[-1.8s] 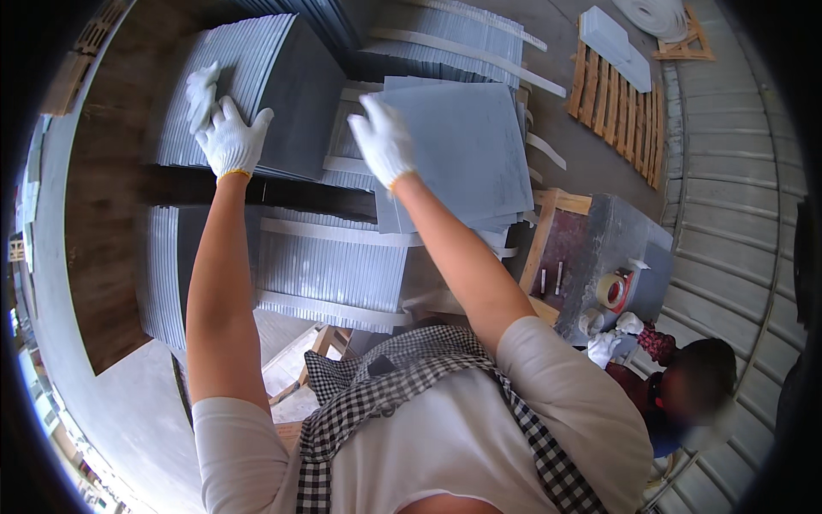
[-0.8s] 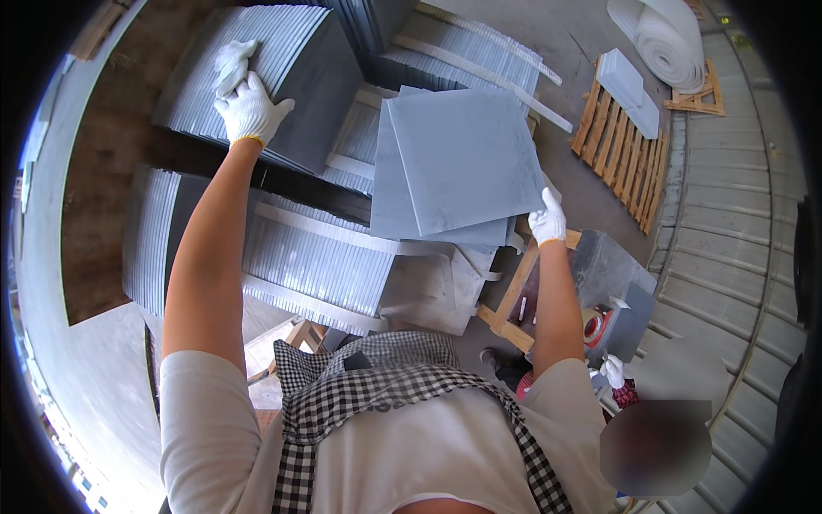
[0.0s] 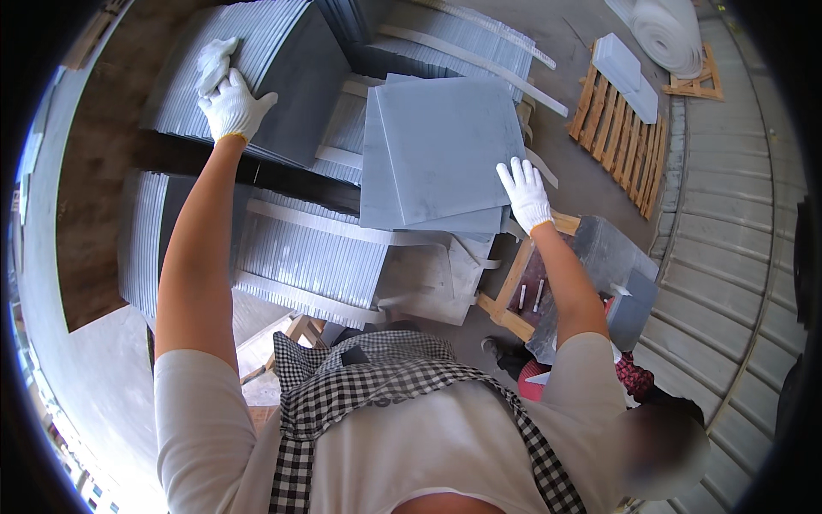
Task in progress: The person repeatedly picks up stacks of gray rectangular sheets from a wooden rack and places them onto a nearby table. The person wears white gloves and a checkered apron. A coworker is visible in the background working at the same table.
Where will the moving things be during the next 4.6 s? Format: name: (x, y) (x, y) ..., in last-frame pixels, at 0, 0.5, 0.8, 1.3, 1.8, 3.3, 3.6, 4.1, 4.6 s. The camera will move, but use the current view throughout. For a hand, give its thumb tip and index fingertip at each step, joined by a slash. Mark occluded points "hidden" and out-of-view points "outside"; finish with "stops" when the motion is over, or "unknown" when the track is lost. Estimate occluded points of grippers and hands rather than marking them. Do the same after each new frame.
gray square tile: (450, 148) (427, 150) (405, 97) (462, 91) (454, 7) outside outside outside outside
left hand: (270, 94)/(230, 69) (275, 94)/(235, 68) (276, 94)/(235, 70) (279, 93)/(236, 69) (277, 100)/(233, 73) (274, 109)/(230, 79) (277, 107)/(233, 78) (277, 102)/(234, 73) (280, 85)/(251, 70)
right hand: (515, 187)/(502, 164) (486, 221)/(484, 193) (487, 161)/(490, 146) (495, 73)/(496, 75) outside outside outside (354, 19)/(358, 31) (326, 260)/(331, 256)

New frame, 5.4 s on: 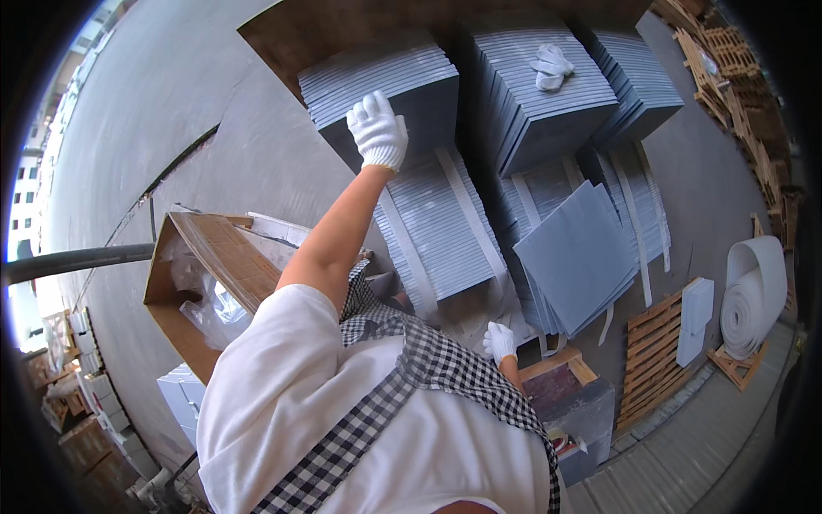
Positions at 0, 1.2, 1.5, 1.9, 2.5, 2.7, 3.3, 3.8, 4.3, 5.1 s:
gray square tile: (398, 125) (421, 156) (401, 168) (528, 238) (560, 275) (561, 272) (565, 268) (573, 278) stops
crumpled white wiping glove: (551, 67) (551, 67) (551, 67) (551, 67) (551, 67) (551, 67) (551, 67) (551, 67) (545, 57) (611, 248)
left hand: (399, 119)/(379, 94) (415, 172)/(402, 167) (409, 153)/(395, 150) (539, 220)/(531, 219) (564, 250)/(545, 238) (563, 247)/(540, 234) (556, 227)/(545, 209) (536, 92)/(524, 81) (544, 96)/(529, 72) (542, 95)/(526, 77)
right hand: (490, 323)/(487, 327) (494, 330)/(487, 335) (478, 357)/(473, 361) (534, 316)/(512, 303) (580, 342)/(562, 341) (579, 337)/(562, 338) (587, 332)/(569, 336) (601, 206)/(623, 202) (542, 67)/(561, 51) (602, 237)/(612, 234)

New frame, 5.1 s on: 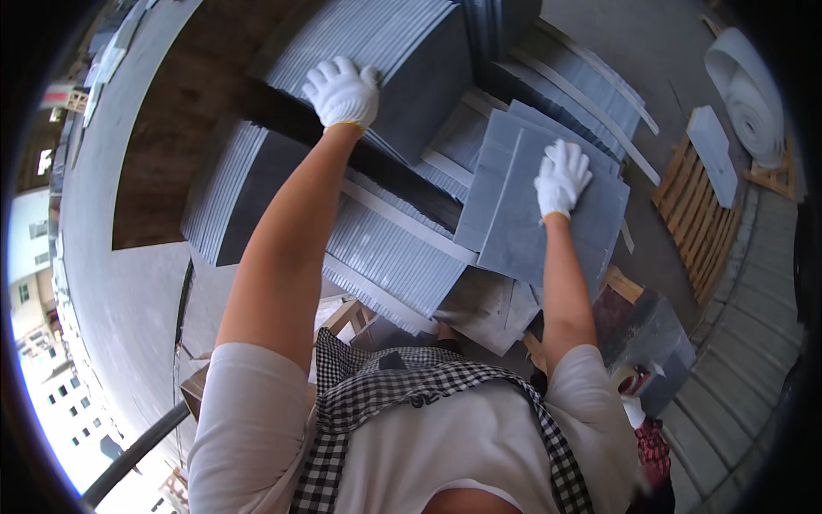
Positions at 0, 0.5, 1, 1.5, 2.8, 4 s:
crumpled white wiping glove: (565, 164) (600, 175) (506, 191) (536, 214) (607, 221) (452, 260)
left hand: (370, 67)/(342, 63) (364, 67)/(335, 60) (361, 63)/(333, 54) (356, 62)/(328, 55) (362, 68)/(333, 59) (252, 164)/(226, 155)
right hand: (549, 156)/(559, 146) (584, 183)/(604, 161) (498, 202)/(504, 180) (522, 224)/(534, 207) (594, 228)/(606, 214) (446, 272)/(446, 260)

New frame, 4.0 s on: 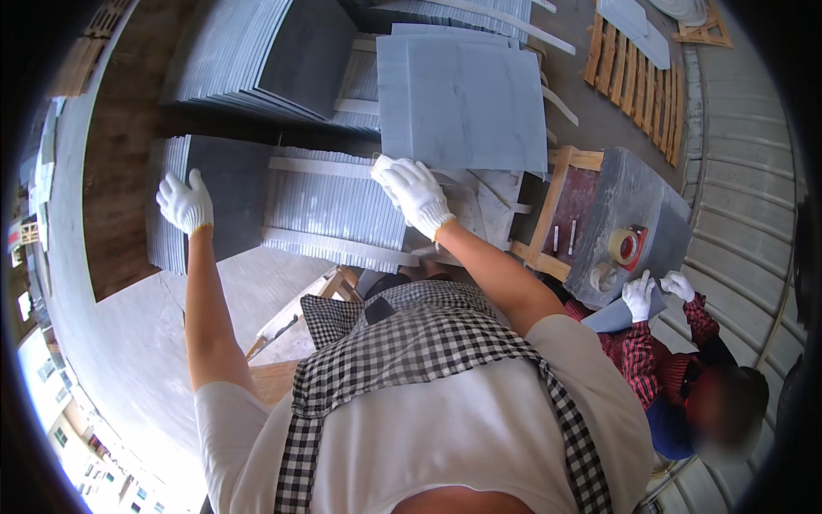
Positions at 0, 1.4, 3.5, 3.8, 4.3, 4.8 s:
gray square tile: (231, 199) (234, 193) (459, 98) stops
crumpled white wiping glove: (389, 176) (407, 185) (519, 141) (503, 130) (491, 54) (510, 60)
left hand: (192, 170)/(169, 173) (226, 203)/(211, 212) (409, 96)/(385, 115) (405, 95)/(377, 104) (302, 67)/(280, 33) (281, 70)/(264, 34)
right hand: (390, 190)/(384, 178) (403, 184)/(399, 168) (552, 137)/(558, 126) (492, 145)/(503, 121) (472, 59)/(487, 42) (487, 67)/(501, 48)

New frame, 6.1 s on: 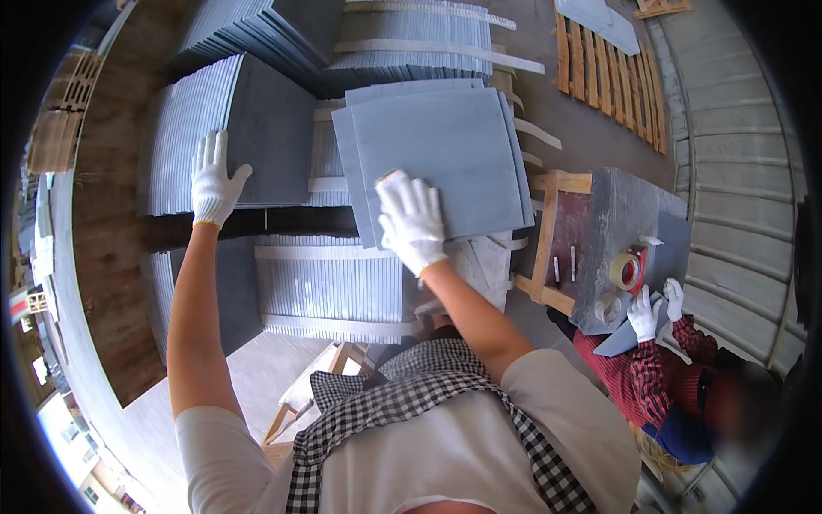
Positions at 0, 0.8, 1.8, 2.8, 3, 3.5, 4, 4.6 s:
gray square tile: (229, 293) (229, 293) (229, 293) (220, 294) (236, 288) (259, 323) (386, 228) (433, 159)
crumpled white wiping glove: (394, 193) (382, 102) (472, 198) (535, 250) (540, 256) (534, 283) (534, 290) (539, 307)
left hand: (242, 166)/(219, 131) (244, 164)/(221, 130) (235, 261)/(199, 259) (207, 321)/(202, 328) (231, 314)/(224, 317) (233, 340)/(229, 343) (333, 237)/(332, 234) (371, 154)/(371, 163)
right hand: (385, 214)/(387, 183) (371, 111)/(379, 92) (463, 205)/(462, 186) (529, 239)/(528, 220) (534, 246)/(533, 229) (536, 274)/(538, 261) (536, 285)/(538, 272) (544, 299)/(545, 288)

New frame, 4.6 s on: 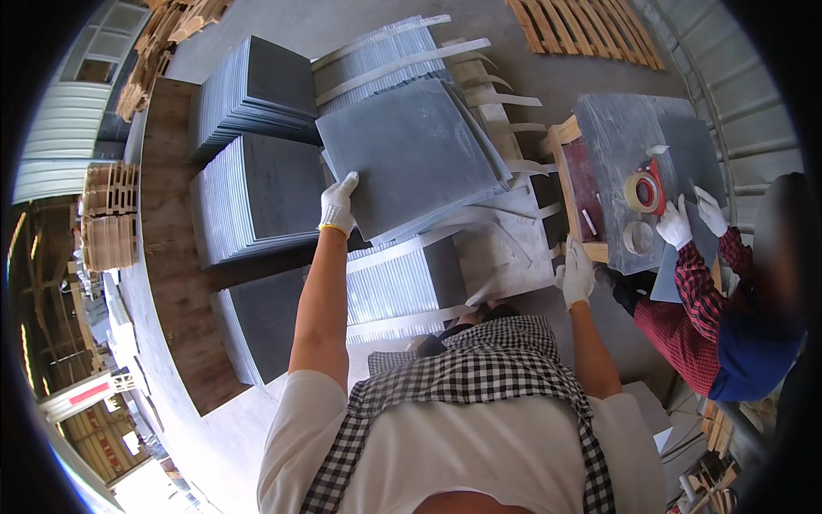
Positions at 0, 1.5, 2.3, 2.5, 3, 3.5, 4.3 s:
crumpled white wiping glove: (569, 261) (389, 106) (388, 138) (359, 198) (485, 155) (394, 220) (489, 240)
left hand: (355, 171)/(362, 177) (266, 200)/(243, 178) (264, 195)/(244, 176) (263, 195)/(243, 176) (263, 194)/(245, 184) (245, 326)/(226, 333) (265, 329)/(255, 341)
right hand: (571, 251)/(571, 240) (378, 119)/(379, 99) (386, 148)/(384, 128) (361, 213)/(354, 194) (477, 165)/(480, 148) (400, 235)/(389, 222) (499, 265)/(485, 230)

